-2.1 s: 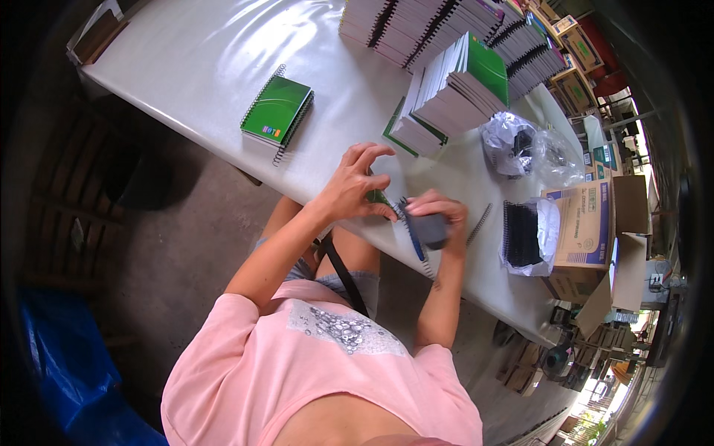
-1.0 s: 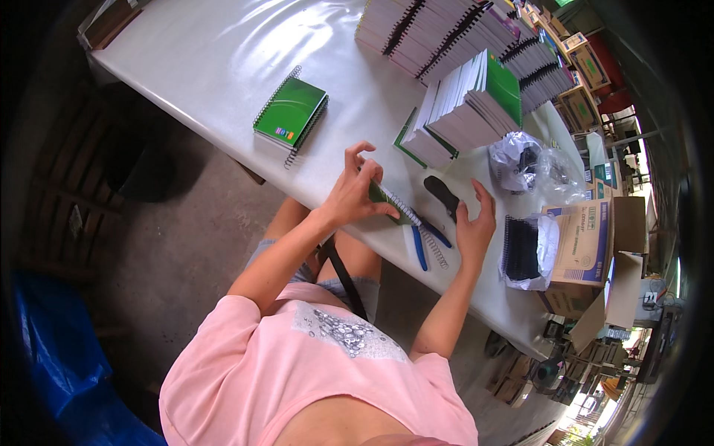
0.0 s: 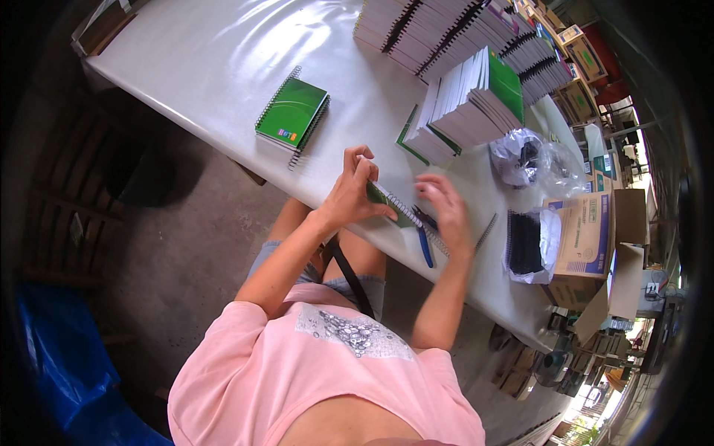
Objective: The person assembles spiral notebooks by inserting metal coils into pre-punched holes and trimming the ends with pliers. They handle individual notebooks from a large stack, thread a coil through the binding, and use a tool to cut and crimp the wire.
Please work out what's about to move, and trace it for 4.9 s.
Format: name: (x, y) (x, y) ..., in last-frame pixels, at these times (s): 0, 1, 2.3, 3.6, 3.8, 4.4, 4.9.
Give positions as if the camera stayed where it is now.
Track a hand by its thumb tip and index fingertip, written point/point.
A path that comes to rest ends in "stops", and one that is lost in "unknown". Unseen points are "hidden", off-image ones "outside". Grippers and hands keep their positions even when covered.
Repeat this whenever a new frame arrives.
green notebook: (387, 204) (385, 208) (382, 202) (364, 160) (355, 156) (296, 106) (299, 114)
black rubber pad: (432, 195) (403, 192) (451, 207) stops
blue-handled pliers: (426, 235) (426, 235) (426, 235) (412, 219) (425, 221) stops
black spiral coil: (406, 212) (395, 206) (391, 190) (369, 139) (356, 131) (324, 107) (317, 129)
left hand: (392, 210)/(372, 175) (387, 214)/(366, 167) (374, 177)/(364, 172) (330, 150)/(310, 134) (304, 148)/(296, 130) (260, 93)/(244, 70) (277, 144)/(276, 120)
right hand: (423, 197)/(423, 186) (403, 198)/(394, 188) (455, 225)/(469, 204) (405, 222)/(421, 204) (396, 199)/(419, 174) (297, 102)/(294, 59) (323, 99)/(330, 84)

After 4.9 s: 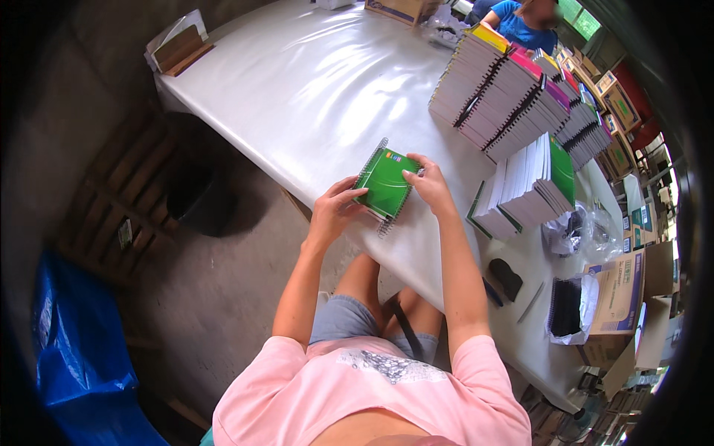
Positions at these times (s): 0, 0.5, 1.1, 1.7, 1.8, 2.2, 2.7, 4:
green notebook: (562, 171) (562, 171) (577, 174) (592, 182) (533, 215) (443, 262) (442, 261) (453, 269)
black spiral coil: (531, 302) (531, 302) hidden hidden hidden hidden (492, 293) (480, 303)
left hand: (365, 209)/(367, 187) (359, 206)/(359, 183) (437, 198)/(440, 181) (541, 241)/(560, 203) (525, 268)/(551, 241) (452, 280)/(462, 263) (462, 284)/(456, 267) (464, 291)/(454, 265)
right hand: (406, 171)/(412, 156) (420, 163)/(436, 137) (574, 185)/(579, 189) (582, 204)/(588, 196) (544, 243)/(553, 233) (517, 286)/(528, 274) (495, 288)/(502, 273) (512, 284)/(515, 267)

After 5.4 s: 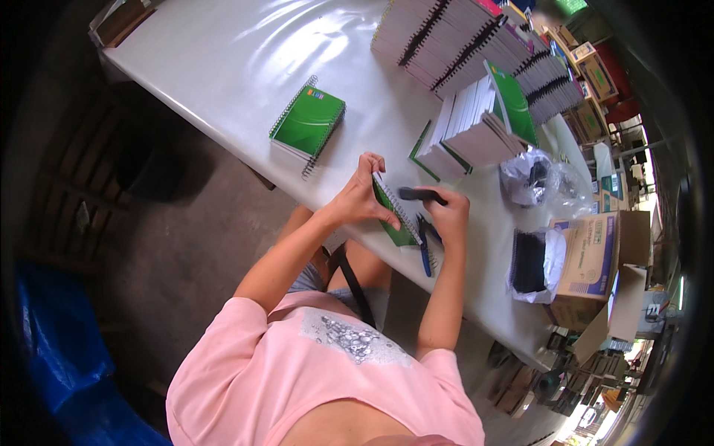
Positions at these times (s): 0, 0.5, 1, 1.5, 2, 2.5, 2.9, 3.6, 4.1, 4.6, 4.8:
green notebook: (393, 215) (396, 212) (386, 183) (391, 173) (392, 173) (379, 170) (343, 125) (309, 120) stops
green notebook: (512, 103) (512, 103) (512, 103) (512, 103) (512, 103) (512, 103) (512, 103) (512, 103) (512, 103) (532, 120) (404, 190)
black rubber pad: (423, 195) (433, 190) (477, 225) stops
blue-handled pliers: (426, 239) (426, 239) (424, 239) (413, 233) (397, 225) (419, 226) (440, 242) stops
black spiral coil: (406, 221) (404, 207) (395, 178) (403, 171) (403, 172) (384, 155) (331, 103) (297, 107) (291, 104) stops
left hand: (397, 227)/(378, 169) (398, 208)/(376, 171) (379, 187)/(354, 142) (380, 190)/(357, 149) (380, 189)/(364, 154) (362, 168)/(334, 136) (290, 142)/(287, 129) (282, 147)/(280, 121) (265, 143)/(240, 111) (393, 174)/(388, 143) (426, 230)/(446, 204)
right hand: (420, 207)/(413, 194) (442, 204)/(439, 188) (417, 248)/(433, 230) unknown

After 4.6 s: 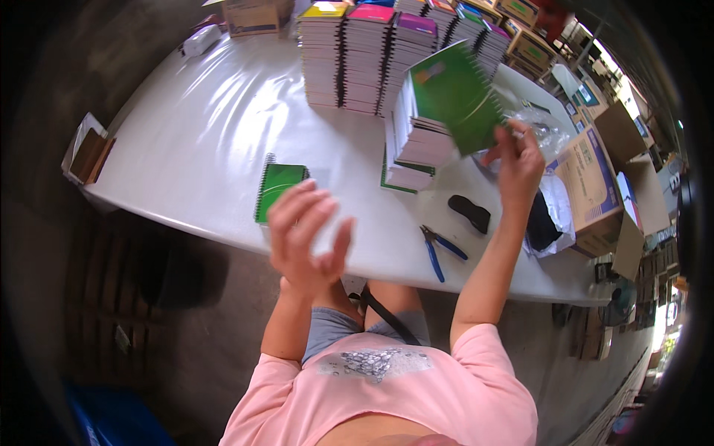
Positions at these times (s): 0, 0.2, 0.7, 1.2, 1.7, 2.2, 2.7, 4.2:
green notebook: (457, 97) (379, 219) (371, 235) (375, 234) (377, 234) (378, 232) (379, 234) (382, 240)
black spiral coil: hidden hidden hidden hidden hidden hidden (503, 211) (433, 258)
bunch of black spiral coils: (542, 223) (542, 223) (531, 210) (522, 218) (531, 213) (522, 216) (509, 226) (509, 226)
left hand: (350, 218)/(327, 200) (413, 244)/(417, 215) (411, 246)/(389, 233) (408, 245)/(389, 229) (410, 245)/(390, 230) (410, 245)/(391, 229) (409, 248)/(391, 231) (409, 256)/(384, 232)
right hand: (491, 130)/(491, 127) (417, 227)/(415, 215) (525, 229)/(542, 214) (518, 216)/(525, 215) (521, 207)/(528, 190) (527, 190)/(533, 184) (500, 196)/(497, 187) (476, 215)/(471, 200)

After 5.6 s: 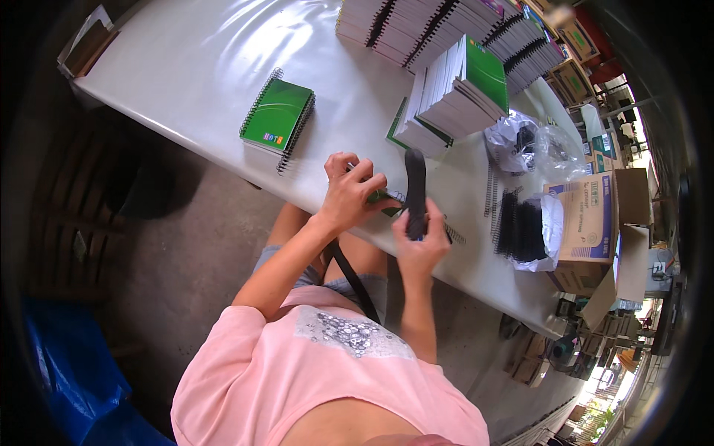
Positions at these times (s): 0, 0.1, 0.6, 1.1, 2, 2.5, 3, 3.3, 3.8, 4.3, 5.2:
green notebook: (376, 195) (381, 196) (380, 210) (373, 209) (369, 198) (371, 197) (374, 205) (370, 204) (378, 206) (375, 202) (382, 207)
black rubber pad: (416, 194) (404, 216) (447, 213) (404, 214) (428, 183) (428, 183) (430, 175) (398, 201) (395, 190) (404, 194) (387, 180)
black spiral coil: (430, 217) (421, 207) (412, 236) (406, 238) (389, 204) (385, 200) (402, 224) (394, 225) (400, 222) (396, 215) (394, 212)
left hand: (394, 204)/(378, 187) (395, 203)/(386, 185) (390, 223)/(375, 196) (384, 228)/(373, 200) (382, 206)/(367, 183) (378, 202)/(368, 181) (381, 221)/(359, 172) (381, 220)/(350, 170) (380, 217)/(350, 166) (384, 217)/(355, 165) (386, 217)/(365, 165)
right hand: (408, 212)/(426, 196) (395, 228)/(412, 216) (432, 218)/(435, 205) (405, 213)/(406, 204) (377, 209)/(388, 198) (385, 199)/(388, 206) (444, 194)/(442, 176) (403, 207)/(399, 197) (393, 196)/(386, 185) (392, 190)/(386, 180) (389, 180)/(383, 169)

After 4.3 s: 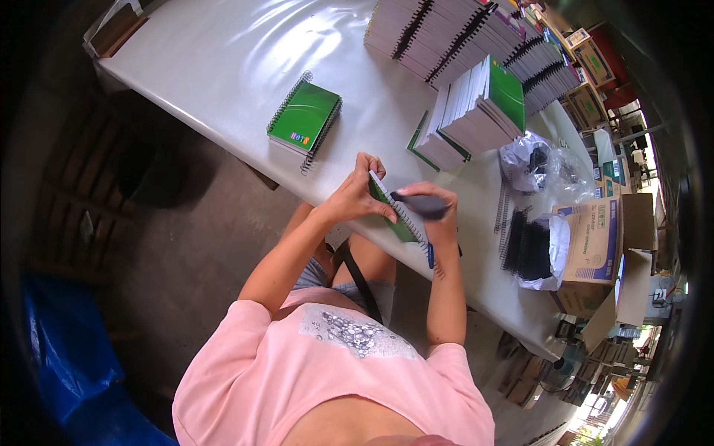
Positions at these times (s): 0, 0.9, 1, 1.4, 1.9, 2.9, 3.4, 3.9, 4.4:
green notebook: (392, 210) (398, 215) (401, 216) (405, 212) (395, 182) (384, 161) (348, 136) (324, 93) (314, 115)
black rubber pad: (421, 204) (405, 189) (410, 183) (463, 193) (463, 211) stops
blue-handled pliers: (437, 248) (437, 248) (437, 248) (437, 248) (440, 220) (416, 224) (448, 239) stops
black spiral coil: (411, 224) (409, 221) (410, 219) (413, 205) (405, 178) (389, 151) (348, 107) (347, 114) (330, 138)
left hand: (399, 225)/(375, 172) (401, 225)/(384, 173) (403, 224)/(387, 172) (399, 198)/(387, 172) (385, 181)/(357, 133) (367, 169)/(326, 137) (292, 142)/(284, 123) (284, 108)/(270, 74) (293, 147)/(289, 120)
right hand: (408, 199)/(404, 190) (407, 189)/(402, 179) (410, 188)/(405, 179) (463, 208)/(468, 193) (426, 233)/(446, 215) (411, 233)/(423, 213) (377, 149)/(399, 119) (345, 80)/(353, 65) (333, 108)/(351, 95)

